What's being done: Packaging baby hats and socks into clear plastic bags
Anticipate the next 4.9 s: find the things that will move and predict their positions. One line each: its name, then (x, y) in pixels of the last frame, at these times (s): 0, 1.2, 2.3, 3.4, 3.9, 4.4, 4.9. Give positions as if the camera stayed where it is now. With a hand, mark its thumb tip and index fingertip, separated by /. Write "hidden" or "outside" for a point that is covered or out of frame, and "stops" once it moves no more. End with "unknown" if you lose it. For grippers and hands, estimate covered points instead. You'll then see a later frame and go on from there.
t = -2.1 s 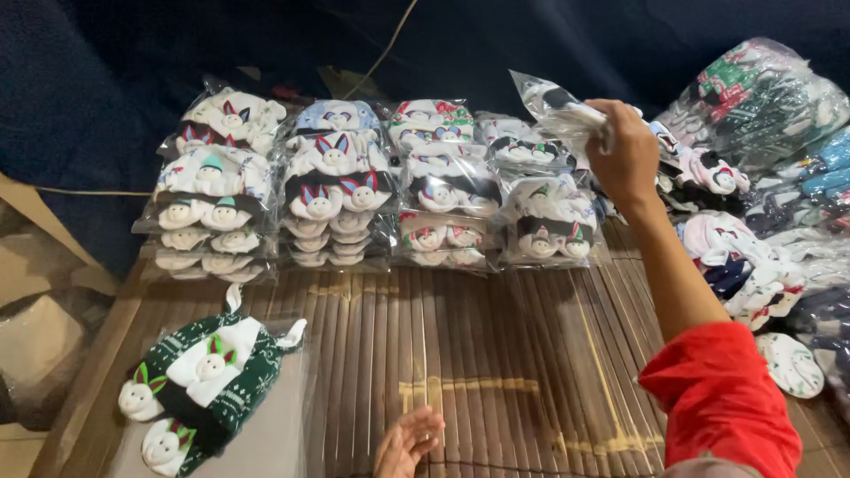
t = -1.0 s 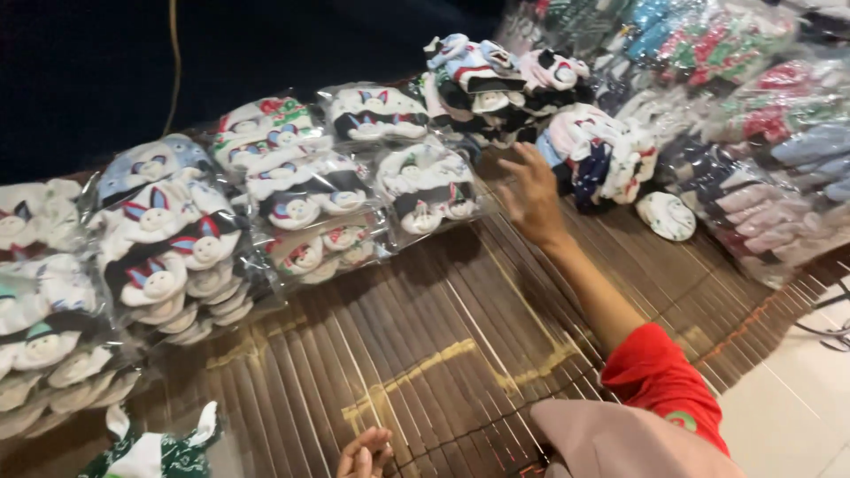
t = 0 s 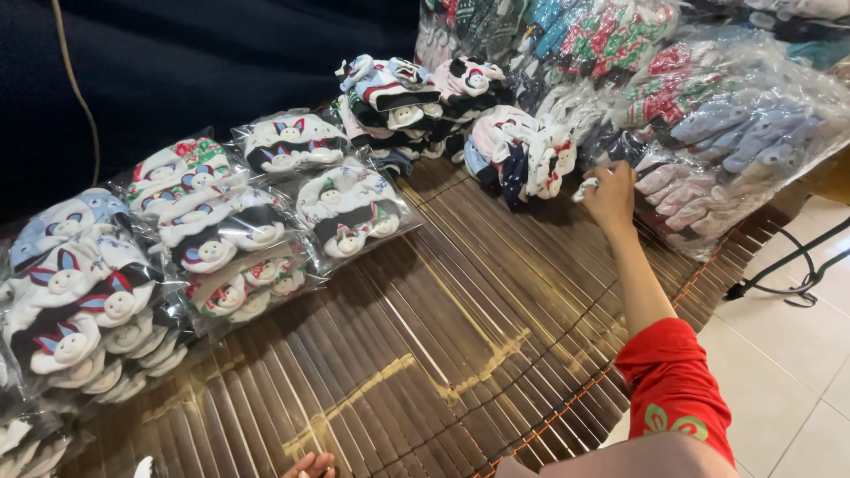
white knotted baby hat with black brim: (551, 157) (590, 121) (390, 392) (324, 354) (329, 352) (316, 360) (325, 356)
white baby sock with red-eared bunny: (587, 189) hidden (397, 374) (342, 356) (377, 290) (338, 365) hidden
left hand: (305, 465)/(313, 444) outside/(312, 460) (342, 463)/(334, 436) (363, 401)/(331, 384) (347, 360)/(341, 360) (319, 356)/(321, 357) (351, 367)/(345, 365)
right hand: (589, 187)/(587, 177) (621, 138)/(615, 128) (420, 351)/(420, 333) (349, 380)/(336, 360) (395, 301)/(396, 287) (344, 386)/(344, 382) (368, 367)/(359, 367)

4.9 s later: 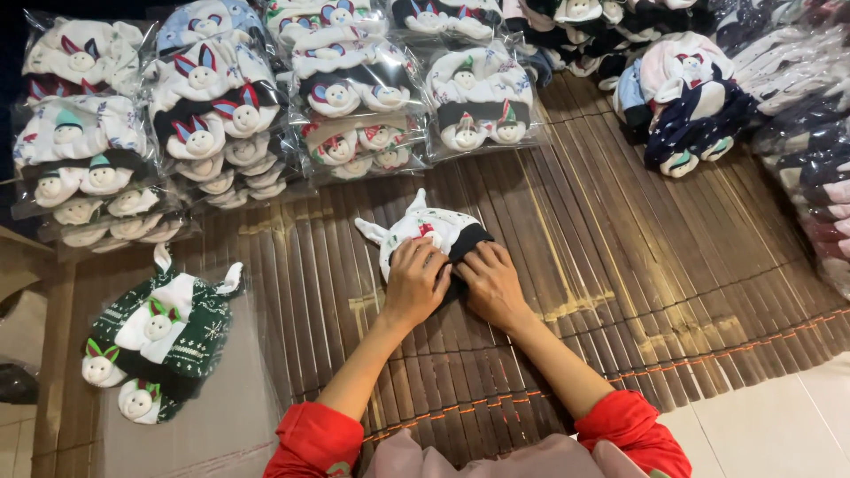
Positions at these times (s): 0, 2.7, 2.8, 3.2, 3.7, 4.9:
white knotted baby hat with black brim: (432, 243) (440, 277) (440, 277) (444, 257) (419, 260) (435, 256)
white baby sock with red-eared bunny: (449, 350) (449, 350) (449, 350) (422, 309) (460, 254) (443, 304)
right hand: (466, 269)/(457, 266) outside outside (439, 318)/(424, 291) (487, 251)/(481, 240) (433, 326)/(440, 311)

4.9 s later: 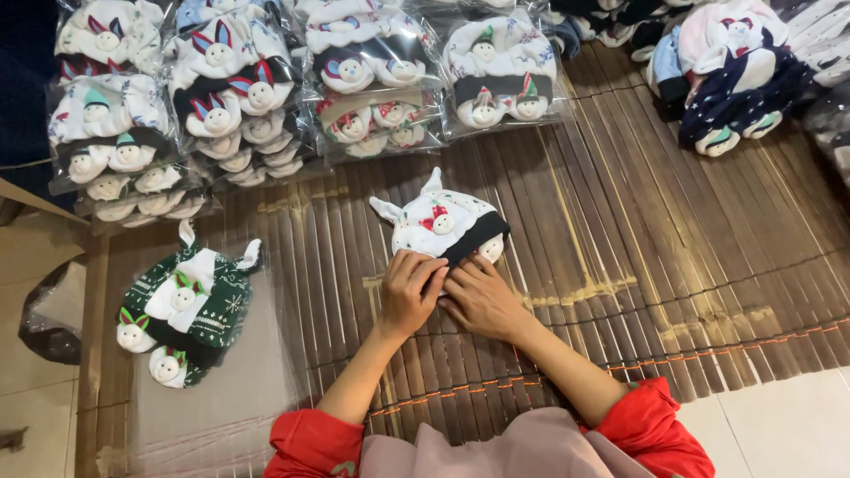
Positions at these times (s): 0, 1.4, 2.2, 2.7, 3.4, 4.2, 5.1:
white knotted baby hat with black brim: (445, 230) (436, 228) (434, 225) (435, 225) (424, 230) (422, 221) (429, 222)
white baby sock with red-eared bunny: (490, 248) (468, 262) (471, 261) (473, 260) (455, 261) hidden (450, 265)
white baby sock with red-eared bunny: (445, 275) hidden hidden hidden (418, 276) stops
left hand: (448, 264)/(446, 263) (460, 251)/(459, 248) (467, 258)/(466, 257) (460, 250)/(469, 245) (407, 281)/(403, 275) (408, 269)/(400, 260) (408, 267)/(400, 250)
right hand: (441, 300)/(449, 285) (477, 252)/(488, 248) (479, 252)/(482, 250) (484, 249)/(484, 245) (459, 273)/(444, 274) (423, 266)/(426, 258) (429, 259)/(432, 255)

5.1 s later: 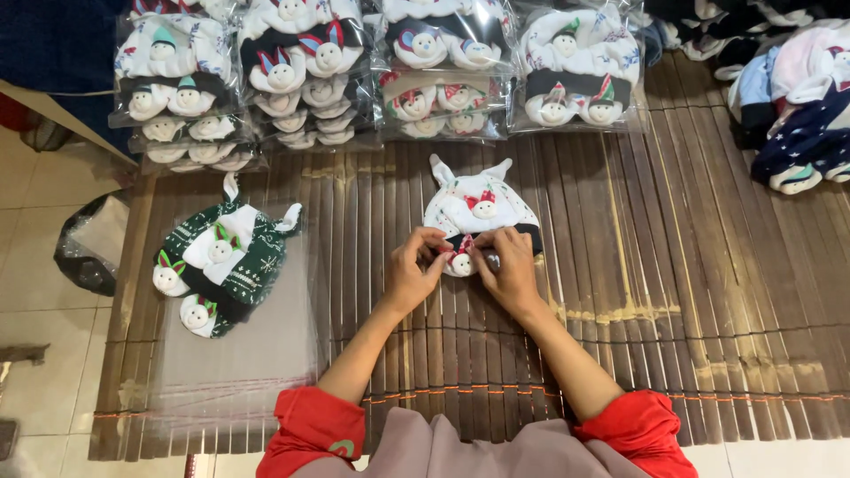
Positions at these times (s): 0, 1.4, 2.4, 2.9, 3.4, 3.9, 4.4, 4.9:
white knotted baby hat with black brim: (481, 212) (477, 215) (496, 202) (514, 198) stops
white baby sock with red-eared bunny: (493, 259) (503, 257) (524, 245) (548, 238) stops
white baby sock with red-eared bunny: (460, 262) (482, 270) stops
clear plastic bag: hidden hidden hidden hidden hidden hidden (250, 332) (265, 292)
green patterned baby hat set: (223, 262) (223, 262) (223, 262) (223, 262) (223, 262) (223, 262) (211, 232) (215, 227)
left hand: (449, 254)/(444, 236) (471, 286)/(448, 217) (362, 254)/(344, 227) (291, 317)/(228, 270) (306, 358)/(241, 314) (289, 330)/(237, 298) (226, 254)/(212, 239) (215, 249)/(206, 242)
right hand: (472, 250)/(475, 246) (507, 227)/(526, 208) (514, 224)/(512, 210) (389, 310)/(389, 307) (368, 325)/(372, 322) (365, 331)/(366, 322) (288, 300)/(276, 279) (282, 306)/(262, 279)

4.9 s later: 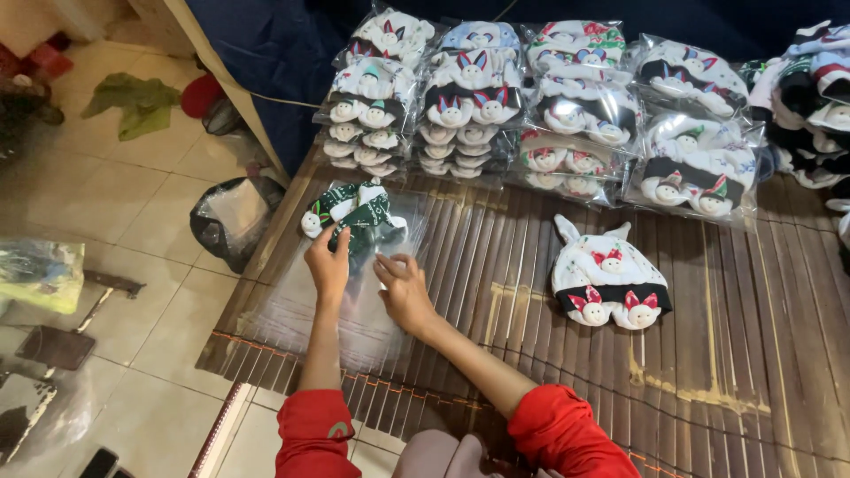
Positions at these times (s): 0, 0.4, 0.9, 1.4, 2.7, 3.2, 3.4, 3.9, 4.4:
white knotted baby hat with black brim: (608, 270) (608, 270) (608, 270) (596, 274) (636, 286) (668, 289) (673, 292) (598, 334) (557, 356)
clear plastic bag: (372, 279) (384, 291) (468, 309) (496, 287) (529, 271) (538, 280) (537, 277) stops
green patterned baby hat set: (352, 215) (356, 219) (361, 238) stops
left hand: (349, 231)/(343, 224) (356, 245)/(353, 229) (451, 291)/(446, 252) (518, 306)/(516, 263) (528, 329)/(530, 288) (530, 339)/(520, 325) (532, 328)/(521, 324) (530, 330)/(524, 331) (513, 335)/(529, 321)
right hand: (380, 296)/(374, 267) (420, 283)/(405, 262) (546, 289)/(542, 259) (631, 296)/(660, 279) (624, 323)/(643, 303) (666, 316)/(684, 307) (677, 320)/(691, 312) (605, 370)/(619, 353) (568, 400)/(580, 376)

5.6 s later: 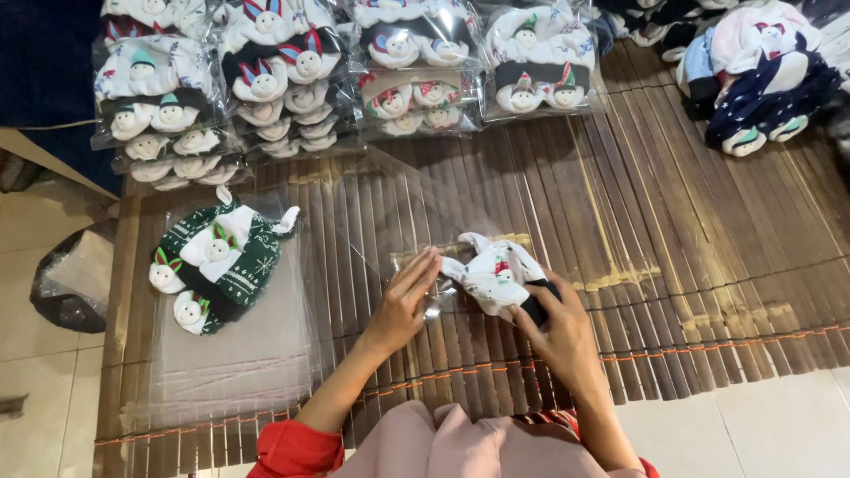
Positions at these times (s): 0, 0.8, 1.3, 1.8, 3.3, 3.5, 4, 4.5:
white knotted baby hat with black brim: (505, 278) (466, 268) (474, 275) (468, 269) (462, 254) (463, 254) (461, 252) (441, 233)
white baby sock with red-eared bunny: hidden (503, 304) (508, 303) (511, 289) (497, 282) (501, 277) (498, 279) (480, 256)
white baby sock with red-eared bunny: hidden hidden (479, 328) (474, 328) (452, 295) (458, 297) (453, 299) (432, 276)
clear plastic bag: (418, 232) (448, 243) (443, 247) (436, 250) (451, 235) (453, 236) (454, 238) (439, 232)
left hand: (420, 287)/(445, 256) (446, 323)/(483, 290) (470, 322)/(481, 300) (461, 317)/(485, 304) (489, 362)/(490, 333) (493, 390)/(498, 338) (487, 403)/(483, 355) (488, 406)/(502, 344)
right hand: (512, 312)/(521, 293) (474, 319)/(488, 272) (504, 312)/(503, 284) (469, 341)/(474, 306) (495, 310)/(484, 305) (497, 309)/(483, 286) (465, 347)/(458, 293) (444, 326)/(439, 269)

